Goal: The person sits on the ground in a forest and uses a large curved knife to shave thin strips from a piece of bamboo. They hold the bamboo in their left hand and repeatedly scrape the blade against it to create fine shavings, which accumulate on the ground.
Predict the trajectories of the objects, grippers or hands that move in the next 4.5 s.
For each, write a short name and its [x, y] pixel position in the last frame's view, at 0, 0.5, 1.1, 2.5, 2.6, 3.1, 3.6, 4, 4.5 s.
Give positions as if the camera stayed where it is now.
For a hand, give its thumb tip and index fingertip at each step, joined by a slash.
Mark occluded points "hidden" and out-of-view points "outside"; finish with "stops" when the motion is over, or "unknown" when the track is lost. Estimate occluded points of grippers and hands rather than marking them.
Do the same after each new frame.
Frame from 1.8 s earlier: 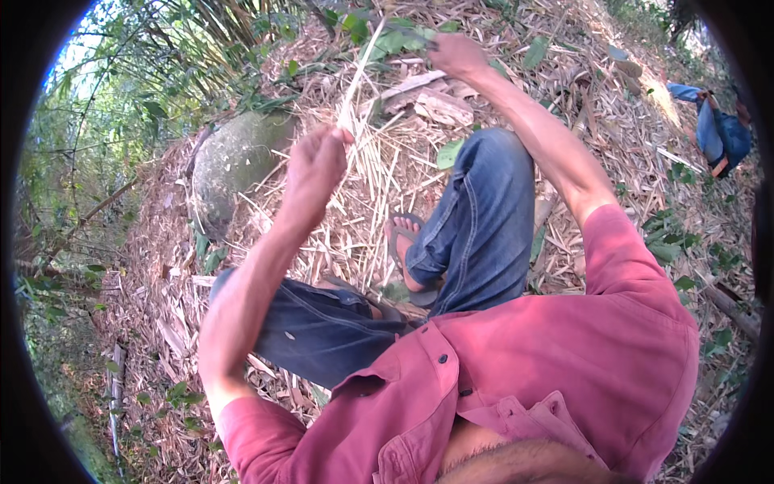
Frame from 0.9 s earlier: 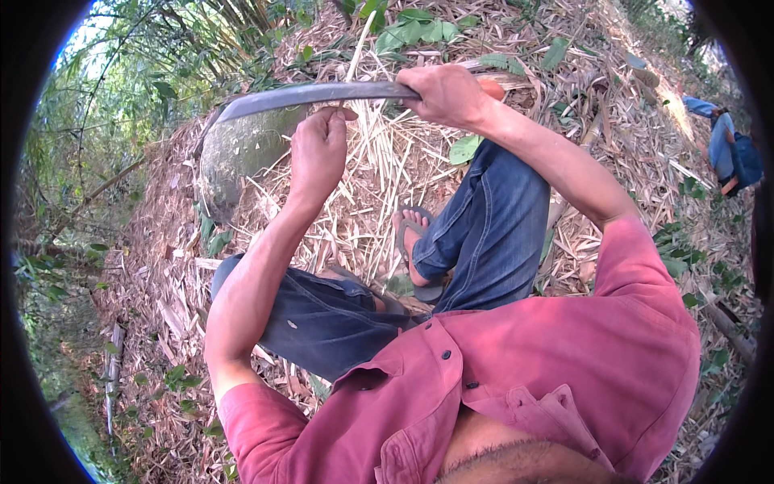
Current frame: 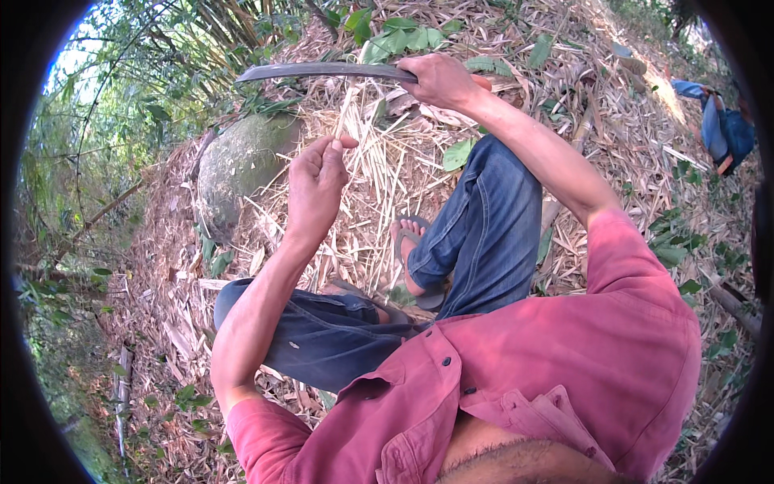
large curved knife with orange handle: [363, 70] [379, 48] [356, 77] [339, 108] [339, 103] [402, 53] [330, 157] [327, 151] [361, 86]
thin bamboo strip: [348, 97] [347, 100] [315, 105] [327, 111] [326, 115] [328, 122] [319, 127] [326, 122] [325, 123]
left hand: [339, 144]/[356, 147] [334, 136]/[352, 140] [307, 155]/[323, 158] [319, 161]/[333, 162] [318, 163]/[334, 165] [321, 178]/[336, 182] [318, 177]/[334, 176] [318, 176]/[334, 175] [312, 181]/[329, 184]
right hand: [402, 78]/[405, 71] [413, 64]/[417, 60] [401, 92]/[404, 86] [379, 113]/[381, 99] [380, 104]/[380, 92] [424, 64]/[425, 64] [381, 152]/[370, 131] [379, 146]/[371, 126] [405, 94]/[405, 86]

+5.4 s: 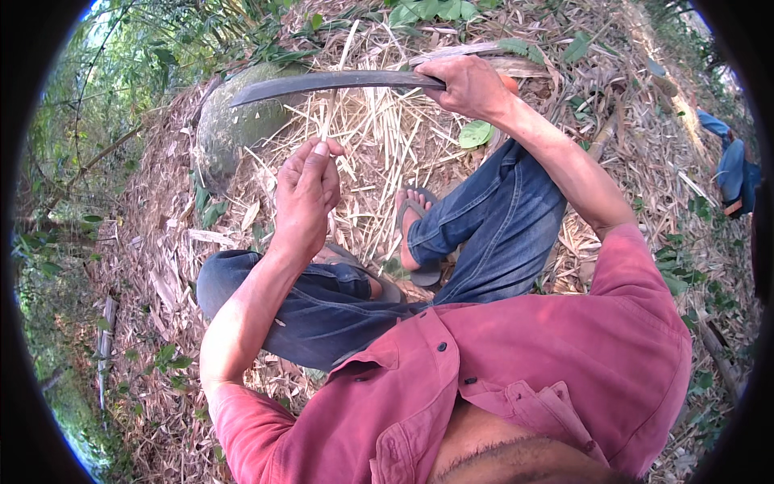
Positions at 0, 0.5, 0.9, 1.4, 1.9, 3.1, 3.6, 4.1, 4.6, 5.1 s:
large curved knife with orange handle: [373, 79] [371, 62] [391, 45] [434, 37] [361, 79] [394, 25] [427, 30] [343, 133] [382, 134] [366, 148]
thin bamboo strip: [334, 87] [324, 86] [320, 107] [317, 101] [317, 115] [328, 104] [340, 138] [337, 205] [300, 123] [273, 151]
left hand: [322, 142]/[341, 150] [311, 137]/[327, 144] [311, 141]/[325, 149] [306, 163]/[323, 166] [311, 172]/[324, 179] [302, 183]/[320, 185] [312, 212]/[331, 221] [289, 240]/[303, 254] [296, 190]/[301, 178] [301, 195]/[315, 193]
right hand: [427, 87]/[420, 76] [424, 63]/[418, 56] [441, 52]/[436, 50] [444, 49]/[446, 45] [401, 89]/[400, 79] [433, 55]/[437, 54] [434, 50]/[439, 51] [385, 154]/[387, 159] [381, 158]/[378, 166] [379, 182]/[376, 177]

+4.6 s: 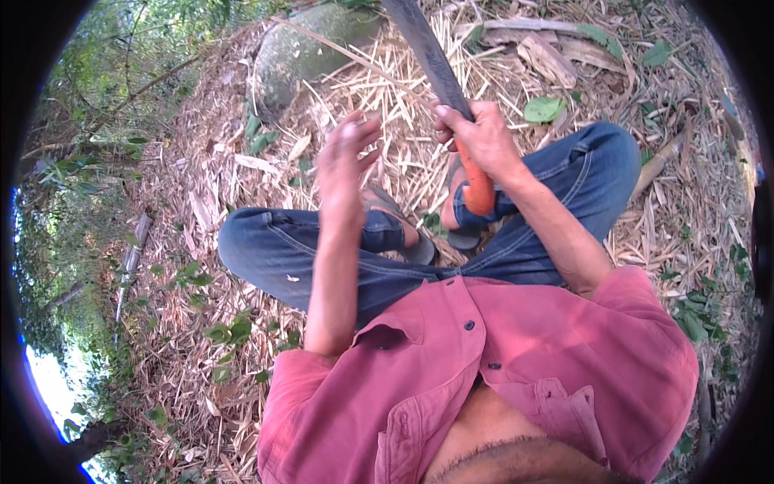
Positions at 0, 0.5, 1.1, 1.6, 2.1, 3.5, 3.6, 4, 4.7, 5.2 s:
large curved knife with orange handle: [445, 85] [427, 96] [383, 127] [389, 104] [469, 35] [418, 120] [430, 72] [507, 48] [530, 85] [543, 93]
thin bamboo strip: [360, 60] [329, 84] [358, 88] [361, 93] [331, 144] [373, 164] [380, 163] [133, 293] [310, 205] hidden
left hand: [346, 124]/[354, 115] [351, 131]/[367, 132] [363, 146]/[377, 142] [362, 151]/[376, 143] [339, 205]/[353, 193] [372, 215]/[382, 198] [377, 225]/[386, 207] [169, 288]/[164, 265] [323, 220]/[318, 218] [311, 193]/[306, 186]
right hand: [440, 109]/[436, 117] [435, 132]/[432, 128] [431, 122]/[412, 105] [439, 99]/[418, 83] [478, 49]/[469, 41] [458, 104]/[441, 92] [473, 79]/[459, 68] [536, 51]/[528, 38] [557, 93]/[556, 80] [583, 103]/[578, 88]

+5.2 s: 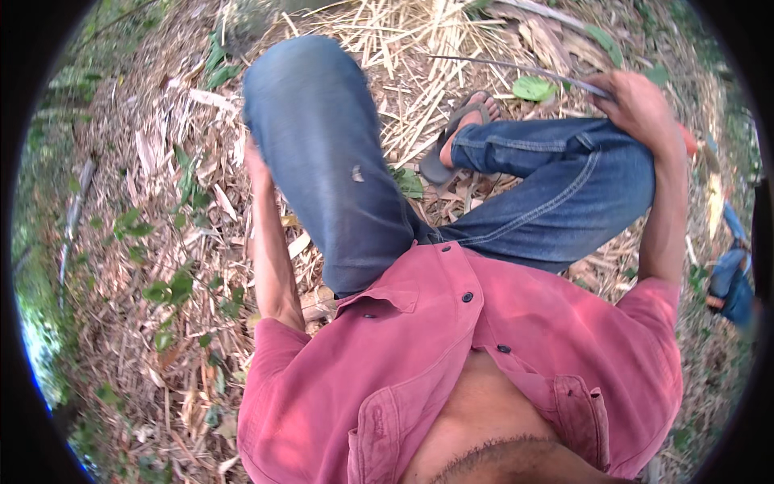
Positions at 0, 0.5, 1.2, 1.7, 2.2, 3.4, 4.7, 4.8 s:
large curved knife with orange handle: [562, 77] [566, 77] [577, 86] [569, 78] [579, 81] stops
left hand: [272, 130]/[267, 122] [268, 10]/[272, 3] [266, 138]/[262, 149] [258, 131]/[256, 135] outside [434, 66]/[430, 62] [450, 61]/[446, 61] [447, 62]/[445, 61]

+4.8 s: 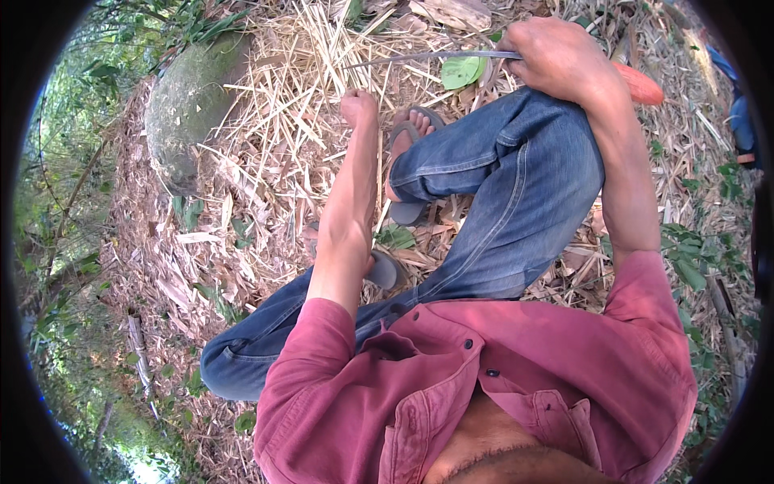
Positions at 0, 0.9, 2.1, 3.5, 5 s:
large curved knife with orange handle: [490, 53] [500, 53] [473, 47] outside [204, 17]
thin bamboo strip: hidden hidden [342, 49] outside outside
left hand: [361, 92]/[360, 91] [371, 86]/[362, 89] [344, 72]/[340, 69] unknown
right hand: [516, 60]/[511, 45] [526, 61]/[535, 55] [491, 61]/[486, 49] outside outside

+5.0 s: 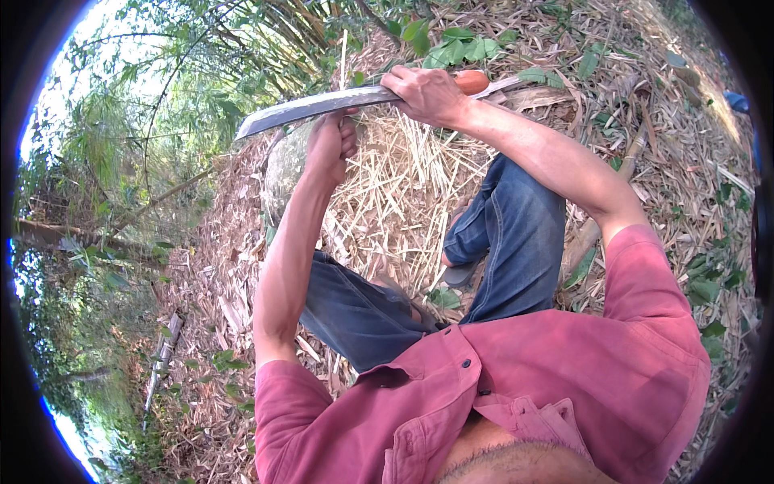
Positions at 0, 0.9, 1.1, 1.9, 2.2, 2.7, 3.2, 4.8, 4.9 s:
large curved knife with orange handle: [357, 97] [361, 98] [366, 96] [412, 73] [488, 49] [377, 116] [378, 113] [390, 120] [396, 109]
thin bamboo strip: [342, 75] [355, 79] [358, 80] [372, 95] [365, 122] [362, 104] [371, 96] [365, 128] [365, 130]
left hand: [342, 107]/[356, 111] [355, 112]/[366, 117] [355, 112]/[366, 119] [363, 130]/[371, 139] [356, 159]/[364, 170] [361, 142]/[368, 149] [369, 132]/[379, 139] [366, 162]/[375, 173] [367, 166]/[374, 177]
right hand: [394, 95]/[390, 83] [403, 86]/[391, 78] [407, 82]/[396, 76] [451, 67]/[443, 63] [490, 54]/[493, 55] [408, 112]/[416, 104] [416, 103]/[415, 96] [418, 114]/[420, 106] [427, 106]/[428, 99]

